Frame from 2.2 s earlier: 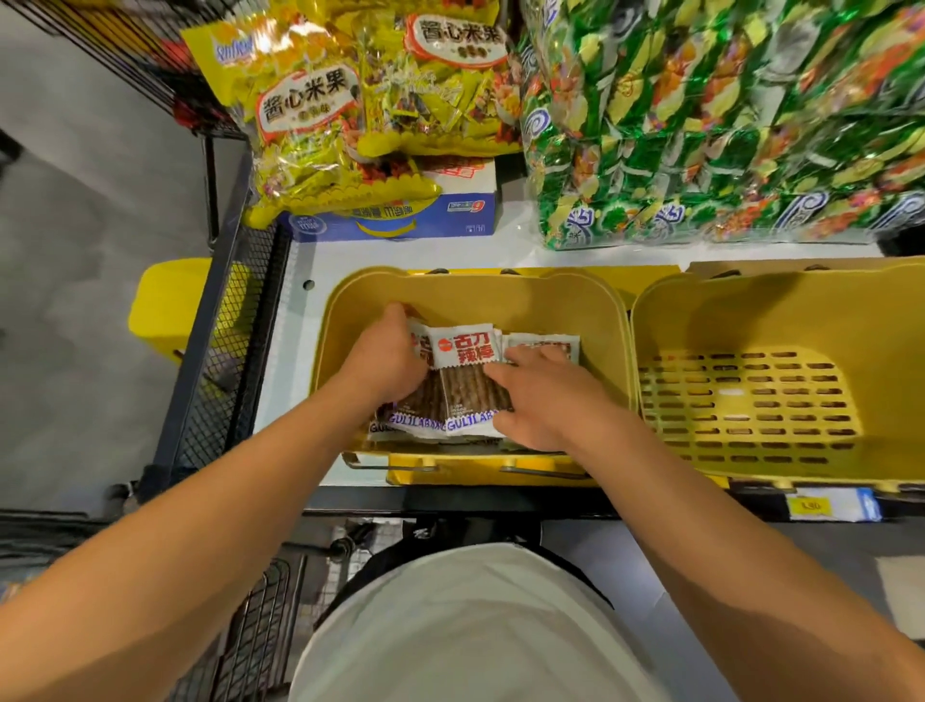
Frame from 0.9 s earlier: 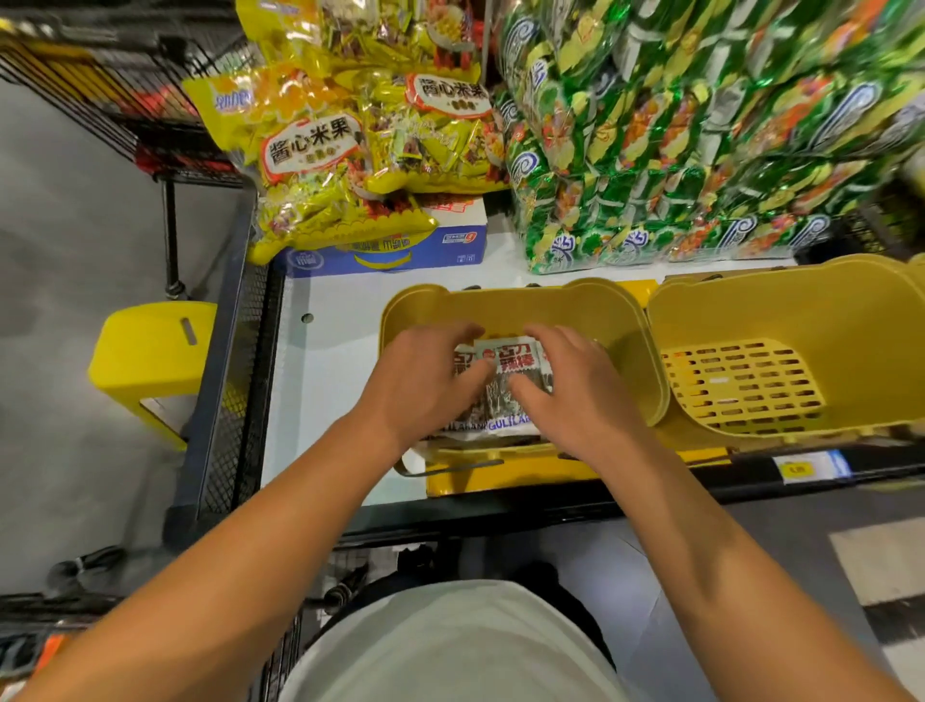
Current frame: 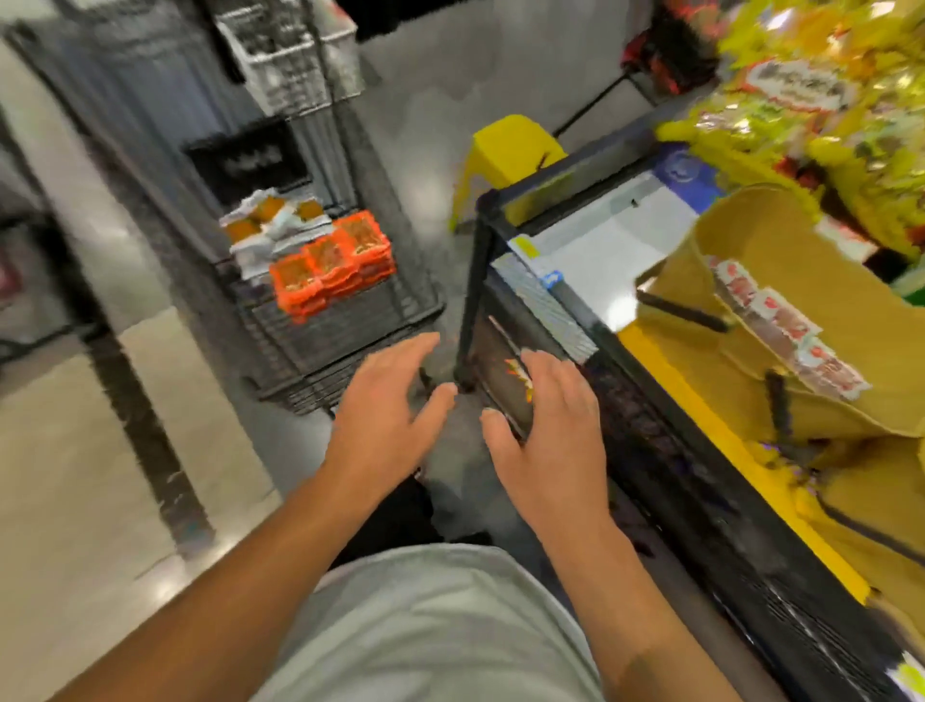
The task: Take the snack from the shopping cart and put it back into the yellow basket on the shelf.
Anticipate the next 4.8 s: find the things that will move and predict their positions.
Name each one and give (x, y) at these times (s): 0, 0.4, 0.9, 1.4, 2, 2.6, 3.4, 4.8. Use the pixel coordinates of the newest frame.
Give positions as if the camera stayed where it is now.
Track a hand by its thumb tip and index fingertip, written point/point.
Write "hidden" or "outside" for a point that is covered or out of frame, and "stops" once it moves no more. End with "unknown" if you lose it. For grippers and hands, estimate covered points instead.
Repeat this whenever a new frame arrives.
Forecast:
stack of orange snack packets: (296, 281) (296, 281) (296, 281) (296, 281) (296, 281) (289, 275) (315, 266) (337, 276)
stack of orange snack packets: hidden hidden hidden hidden hidden hidden (270, 257) (278, 274)
left hand: (450, 380)/(436, 333) (231, 373)/(204, 327) (144, 309)/(127, 270) (226, 220)/(206, 206) (277, 283)/(271, 286) (284, 274)/(282, 276) (297, 274)/(294, 266) (283, 287)/(282, 289)
right hand: (490, 410)/(523, 358) (295, 401)/(326, 331) (203, 354)/(236, 289) (265, 248)/(280, 213) (305, 276)/(317, 260) (313, 285)/(318, 266) (308, 260)/(306, 255) (326, 262)/(326, 255)

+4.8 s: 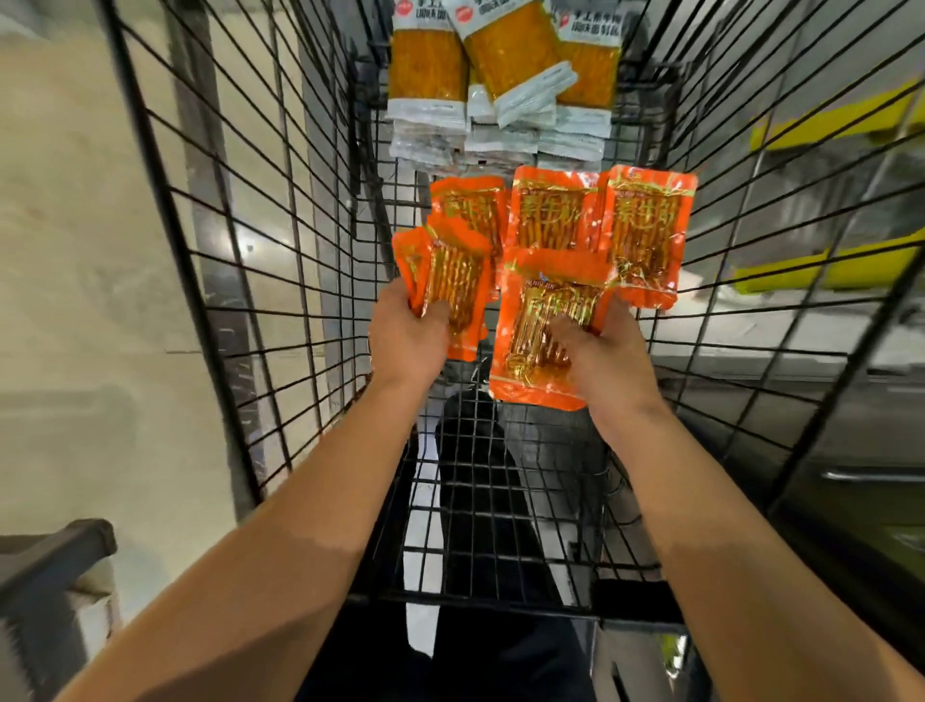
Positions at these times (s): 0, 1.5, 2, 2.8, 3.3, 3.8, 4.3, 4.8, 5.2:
stack of orange snack packets: (549, 330) outside outside outside outside outside outside stops
stack of orange snack packets: (448, 285) hidden hidden hidden outside outside outside outside outside
right hand: (549, 311)/(561, 286) outside outside outside outside outside outside outside outside

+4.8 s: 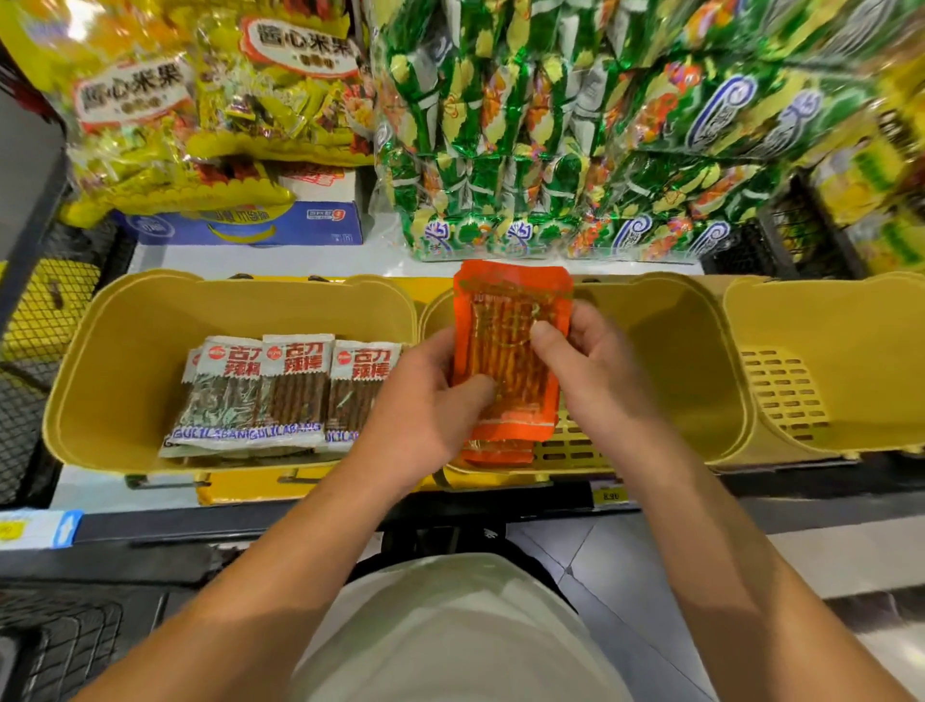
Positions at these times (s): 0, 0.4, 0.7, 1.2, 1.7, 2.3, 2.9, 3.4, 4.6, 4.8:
stack of orange snack packets: (509, 352) (584, 374) (568, 396) (567, 407) (567, 406) (561, 417) (561, 417) hidden hidden hidden
left hand: (486, 383)/(513, 354) (466, 355)/(455, 305) (452, 392)/(430, 313) (459, 397)/(439, 323) (462, 396)/(441, 326) (451, 393)/(431, 347) outside outside outside outside
right hand: (530, 319)/(520, 322) (587, 368)/(580, 341) (577, 391)/(563, 394) (579, 408)/(592, 389) (555, 426)/(574, 420) (515, 378)/(531, 336) outside/(357, 691) outside outside outside

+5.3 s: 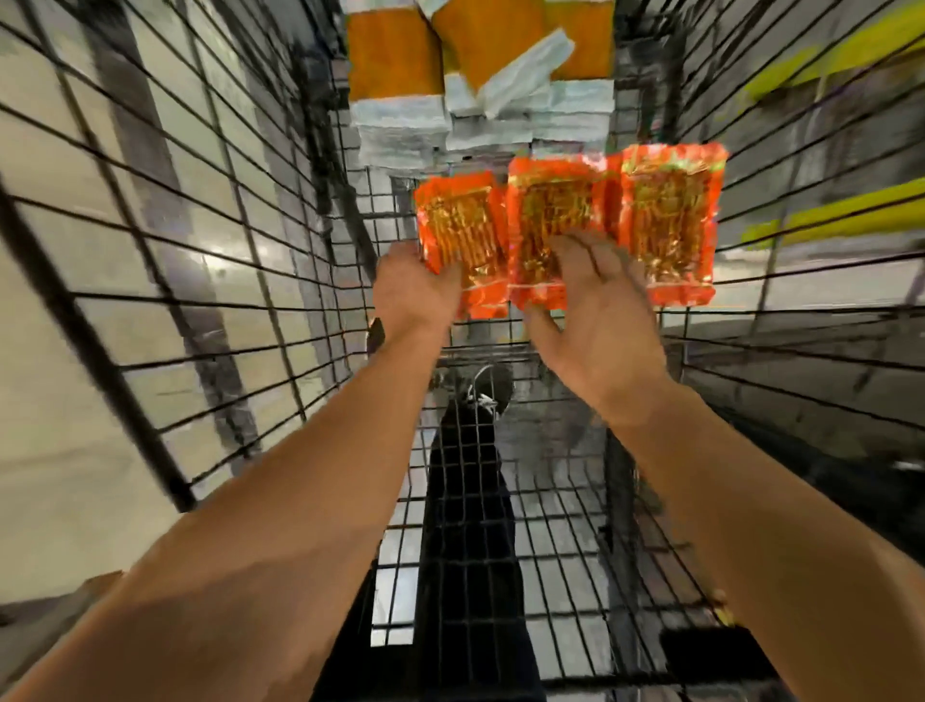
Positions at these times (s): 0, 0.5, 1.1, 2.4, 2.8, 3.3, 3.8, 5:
stack of orange snack packets: (465, 242) (469, 245) (430, 288) (570, 364) (587, 398) (734, 659) outside outside
stack of orange snack packets: hidden hidden (476, 219) (474, 238) (446, 312) outside hidden outside
left hand: (456, 255)/(426, 252) (462, 265)/(442, 256) (424, 313)/(423, 284) (468, 248)/(460, 244) (430, 322)/(435, 306) (447, 659)/(494, 620) unknown
right hand: (526, 302)/(558, 243) (518, 287)/(547, 235) (532, 296)/(544, 251) (592, 322)/(588, 315) (613, 361)/(608, 351) (829, 659)/(842, 626) unknown

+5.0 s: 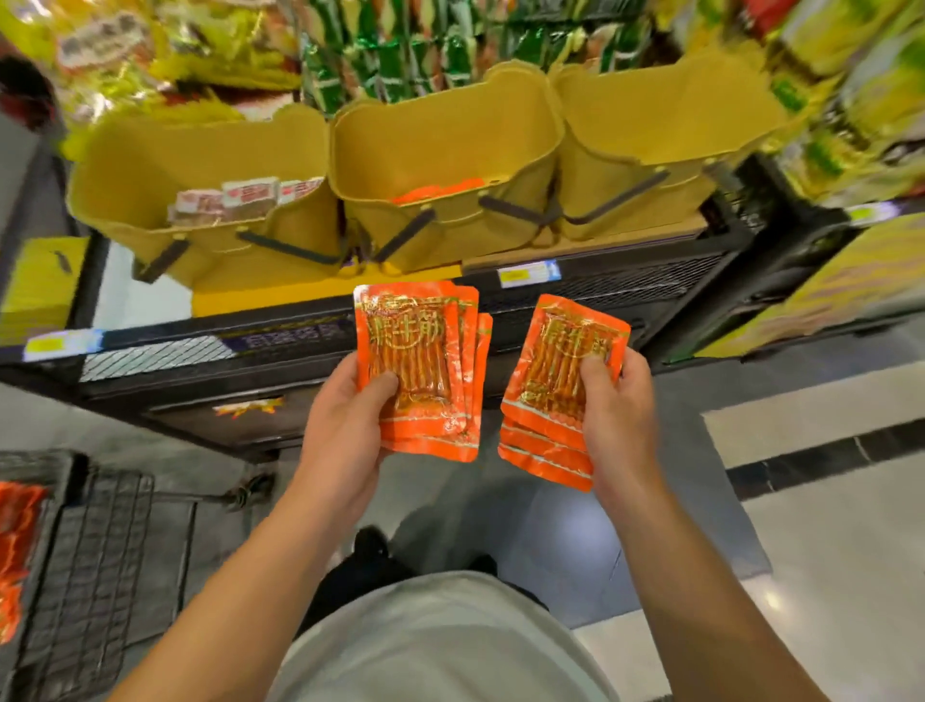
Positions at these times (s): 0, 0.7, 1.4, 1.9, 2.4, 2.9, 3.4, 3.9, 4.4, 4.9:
stack of orange snack packets: (565, 388) (580, 172) (603, 91) (596, 96) (572, 87) (522, 82) (468, 123) (451, 188) (436, 189) (436, 189)
stack of orange snack packets: (419, 369) (438, 105) (506, 177) (501, 189) (493, 183) stops
left hand: (389, 373)/(407, 344) (417, 121)/(429, 97) (486, 195)/(497, 187) (476, 206)/(478, 211) (481, 119)/(485, 127) (499, 88)/(511, 85) (450, 118)/(460, 117) (439, 188)/(431, 191) (438, 180)/(418, 181) (349, 164)/(330, 131)
right hand: (592, 353)/(586, 346) (607, 140)/(608, 131) (625, 63)/(627, 52) (613, 67)/(614, 54) (587, 59)/(583, 47) (533, 62)/(530, 44) (535, 73)/(546, 63) (517, 126)/(552, 79) (525, 136)/(561, 89) (523, 143)/(542, 93)

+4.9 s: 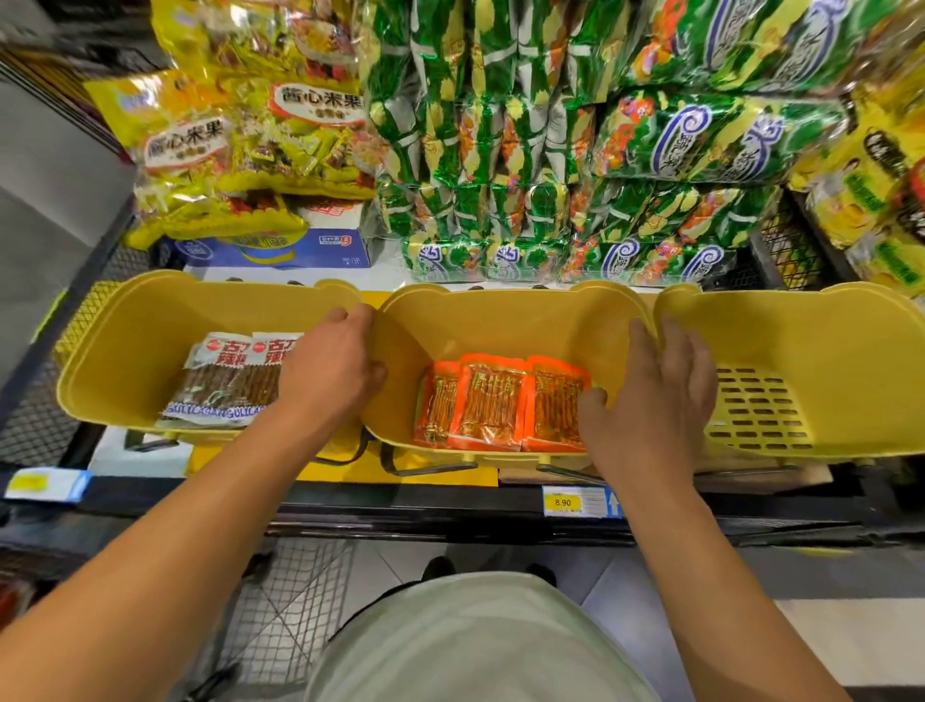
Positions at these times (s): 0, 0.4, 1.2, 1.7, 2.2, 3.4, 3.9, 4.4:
left hand: (381, 365)/(368, 321) (364, 363)/(362, 319) (386, 368)/(360, 312) (372, 586)/(338, 528) outside outside outside outside
right hand: (599, 391)/(637, 330) (554, 398)/(551, 378) (515, 422)/(522, 395) (427, 580)/(417, 509) outside outside outside outside

